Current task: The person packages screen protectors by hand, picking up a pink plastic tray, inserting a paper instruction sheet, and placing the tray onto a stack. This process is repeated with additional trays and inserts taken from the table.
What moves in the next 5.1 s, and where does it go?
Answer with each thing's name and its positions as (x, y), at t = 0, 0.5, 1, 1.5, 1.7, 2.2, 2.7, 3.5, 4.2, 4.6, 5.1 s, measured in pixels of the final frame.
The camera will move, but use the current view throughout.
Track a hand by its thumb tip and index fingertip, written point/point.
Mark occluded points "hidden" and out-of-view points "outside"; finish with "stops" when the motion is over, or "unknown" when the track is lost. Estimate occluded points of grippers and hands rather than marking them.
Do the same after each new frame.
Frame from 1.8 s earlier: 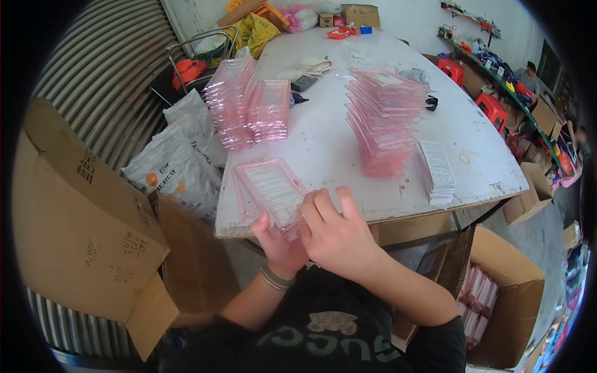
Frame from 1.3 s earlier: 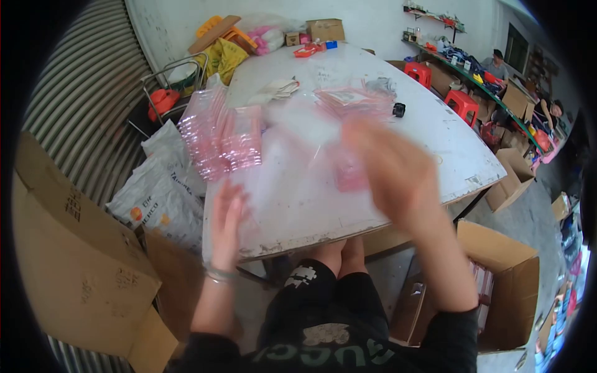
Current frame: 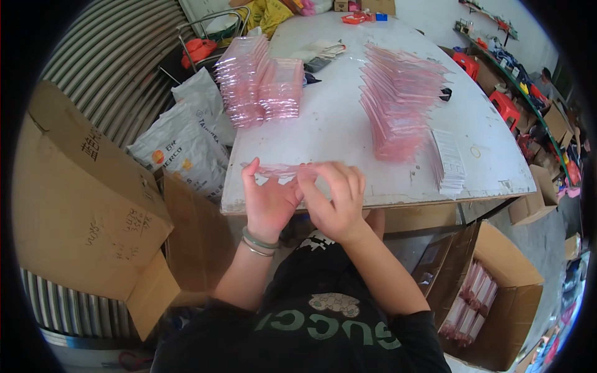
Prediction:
pink plastic tray in clear sleeve: (283, 172) (267, 173) (254, 171) (257, 172) (262, 170) (241, 162) (254, 165) (275, 170) (288, 179) (291, 173) (350, 139)
white paper instruction sheet: (450, 156) (450, 156) (450, 156) (450, 156) (450, 156) (449, 155) (449, 155) (315, 216) (289, 179) (291, 174) (351, 139)
left hand: (252, 160)/(291, 156) (244, 169)/(274, 162) (237, 171)/(272, 151) (237, 179)/(278, 149) (239, 171)/(284, 145) (213, 156)/(256, 145) (224, 157)/(273, 148) (238, 164)/(288, 152) (263, 187)/(312, 163) (260, 174)/(320, 153) (282, 86)/(285, 70)
right hand: (309, 191)/(305, 174) (288, 222)/(293, 189) (288, 215)/(282, 196) (273, 242)/(264, 191) (277, 236)/(270, 181) (432, 176)/(440, 149) (468, 176)/(466, 169) (361, 240)/(358, 218) (328, 212)/(326, 195) (320, 239)/(303, 213) (344, 196)/(346, 172)

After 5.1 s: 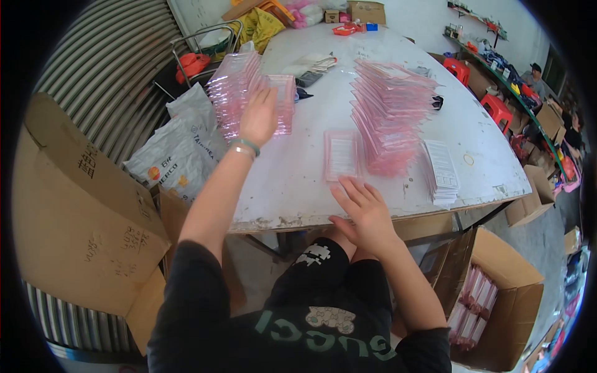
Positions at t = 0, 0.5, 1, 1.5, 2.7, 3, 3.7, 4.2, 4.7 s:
pink plastic tray in clear sleeve: (277, 93) (324, 154) (271, 197) (259, 203) (245, 205) (252, 195) (240, 186) (262, 194) (265, 197)
white paper instruction sheet: (441, 165) (441, 165) (441, 165) (441, 165) (441, 165) (441, 165) (440, 163) (442, 167) (409, 206)
left hand: (274, 105)/(276, 88) (302, 205)/(315, 189) (236, 189)/(281, 176) (227, 198)/(265, 186) (225, 200)/(262, 184) (228, 203)/(269, 180) (211, 176)/(252, 171) (235, 180)/(279, 181) (233, 183)/(274, 179)
right hand: (337, 214)/(338, 191) (336, 186)/(332, 164) (313, 194)/(316, 184) (280, 244)/(285, 224) (268, 279)/(259, 220) (267, 267)/(261, 212) (443, 188)/(441, 168) (445, 188)/(448, 189) (444, 225)/(438, 212)

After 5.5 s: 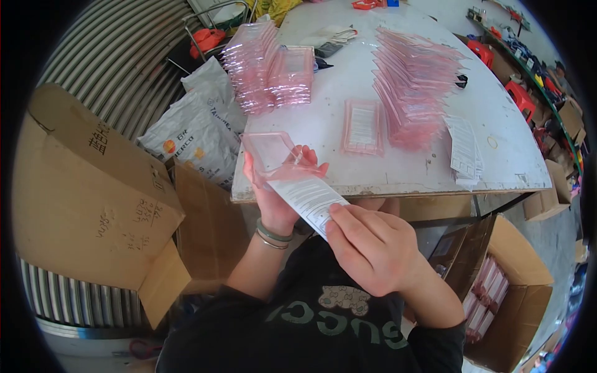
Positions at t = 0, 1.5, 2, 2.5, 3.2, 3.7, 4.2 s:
pink plastic tray in clear sleeve: (362, 127) (362, 127) (362, 127) (362, 127) (365, 124) (323, 145) (303, 147)
pink plastic tray in clear sleeve: (278, 157) (274, 157) (269, 159) (286, 161) (317, 135) (312, 127) (312, 127)
white paper instruction sheet: (362, 127) (362, 127) (362, 127) (362, 127) (364, 125) (323, 145) (304, 148)
white paper instruction sheet: (315, 205) (278, 160) (277, 160) (289, 164) (312, 136) hidden hidden
left hand: (239, 156)/(296, 146) (243, 172)/(290, 135) (248, 176)/(292, 140) (263, 175)/(309, 151) (301, 125)/(303, 124) (290, 129)/(331, 127) (270, 141)/(321, 127)
right hand: (344, 246)/(342, 225) (320, 215)/(307, 188) (323, 212)/(299, 186) (319, 214)/(312, 192) (364, 161)/(365, 152) (349, 175)/(348, 159) (334, 200)/(333, 172)

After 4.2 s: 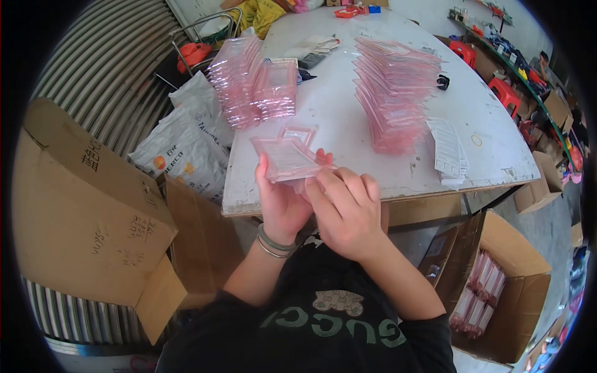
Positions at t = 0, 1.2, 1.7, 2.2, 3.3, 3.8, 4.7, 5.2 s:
pink plastic tray in clear sleeve: (287, 159) (251, 150) (290, 152) (336, 131) (340, 137) stops
pink plastic tray in clear sleeve: (298, 138) (298, 138) (298, 138) (344, 132) hidden hidden hidden hidden
pink plastic tray in clear sleeve: hidden hidden (279, 76) (279, 76) (292, 170) (263, 171) (244, 168) (255, 165)
white paper instruction sheet: (288, 160) (251, 150) (290, 152) (336, 131) (340, 137) stops
left hand: (256, 156)/(304, 139) (248, 160)/(272, 135) (270, 156)/(264, 143) (322, 139)/(311, 123) (243, 182)/(277, 150) (225, 164)/(271, 153) (225, 172)/(261, 141) (235, 166)/(276, 146)
right hand: (319, 208)/(316, 182) (312, 224)/(304, 204) (335, 238)/(331, 223) (345, 234)/(343, 221) (316, 182)/(299, 177) (286, 215)/(285, 195) (272, 253)/(264, 190) (266, 240)/(266, 176)

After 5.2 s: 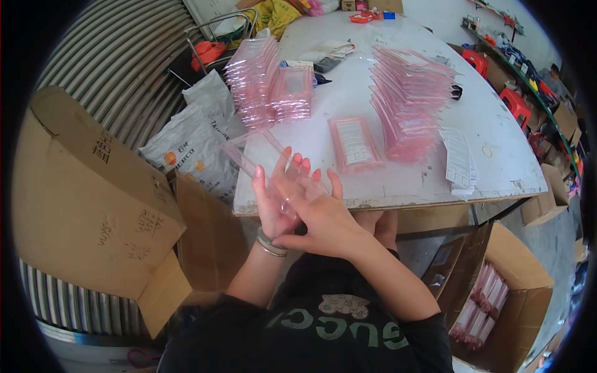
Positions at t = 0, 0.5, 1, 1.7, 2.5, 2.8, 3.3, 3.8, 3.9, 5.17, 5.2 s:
pink plastic tray in clear sleeve: (269, 166) (252, 161) (278, 169) (289, 174) (287, 174) (289, 173) (290, 178) (302, 180) (301, 180) (353, 130) (352, 132)
white paper instruction sheet: (456, 157) (461, 154) (487, 151) (328, 230) (313, 233) (312, 211) (291, 179) (302, 181) (302, 181) (353, 129) (352, 132)
left hand: (251, 166)/(292, 149) (235, 158)/(275, 144) (254, 162)/(294, 154) (255, 166)/(304, 157) (250, 169)/(305, 158) (255, 169)/(309, 154) (261, 176)/(311, 156) (276, 179)/(319, 163) (274, 179)/(317, 161) (336, 128)/(342, 130) (338, 129)/(343, 131)
right hand: (279, 241)/(282, 178) (442, 181)/(448, 159) (502, 179)/(502, 161) (357, 242)/(350, 219) (339, 242)/(331, 225) (340, 226)/(331, 201) (331, 219)/(332, 199) (332, 214)/(331, 196) (331, 212)/(331, 195) (400, 217)/(398, 200) (405, 218)/(403, 201)

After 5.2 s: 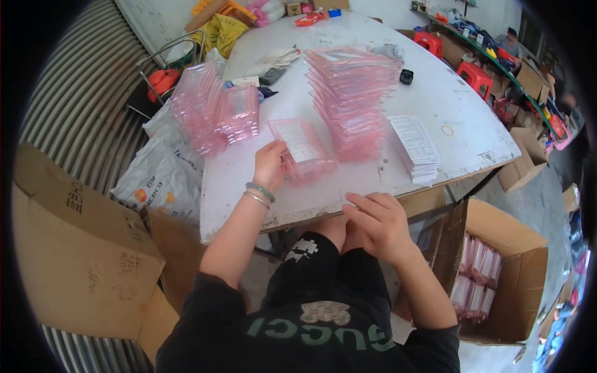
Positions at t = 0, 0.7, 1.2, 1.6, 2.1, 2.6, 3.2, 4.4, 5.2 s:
pink plastic tray in clear sleeve: (298, 143) (304, 146) (310, 142) stops
pink plastic tray in clear sleeve: (238, 104) (238, 104) (239, 101) (231, 97) (257, 196) (223, 203) (232, 209) (240, 216) (233, 213)
white paper instruction sheet: (298, 143) (304, 146) (310, 142) stops
left hand: (284, 142)/(290, 142) (292, 151)/(278, 144) (252, 114)/(248, 105) (240, 122)/(239, 109) (219, 219)/(228, 185) (192, 209)/(241, 185) (194, 212)/(243, 193) (215, 218)/(258, 202) (212, 219)/(245, 191)
right hand: (358, 222)/(350, 206) (372, 228)/(364, 215) (365, 244)/(359, 233) (346, 239)/(347, 213) (292, 213)/(282, 185) (257, 255)/(245, 238) (262, 251)/(253, 235) (269, 250)/(264, 238) (259, 260)/(245, 228)

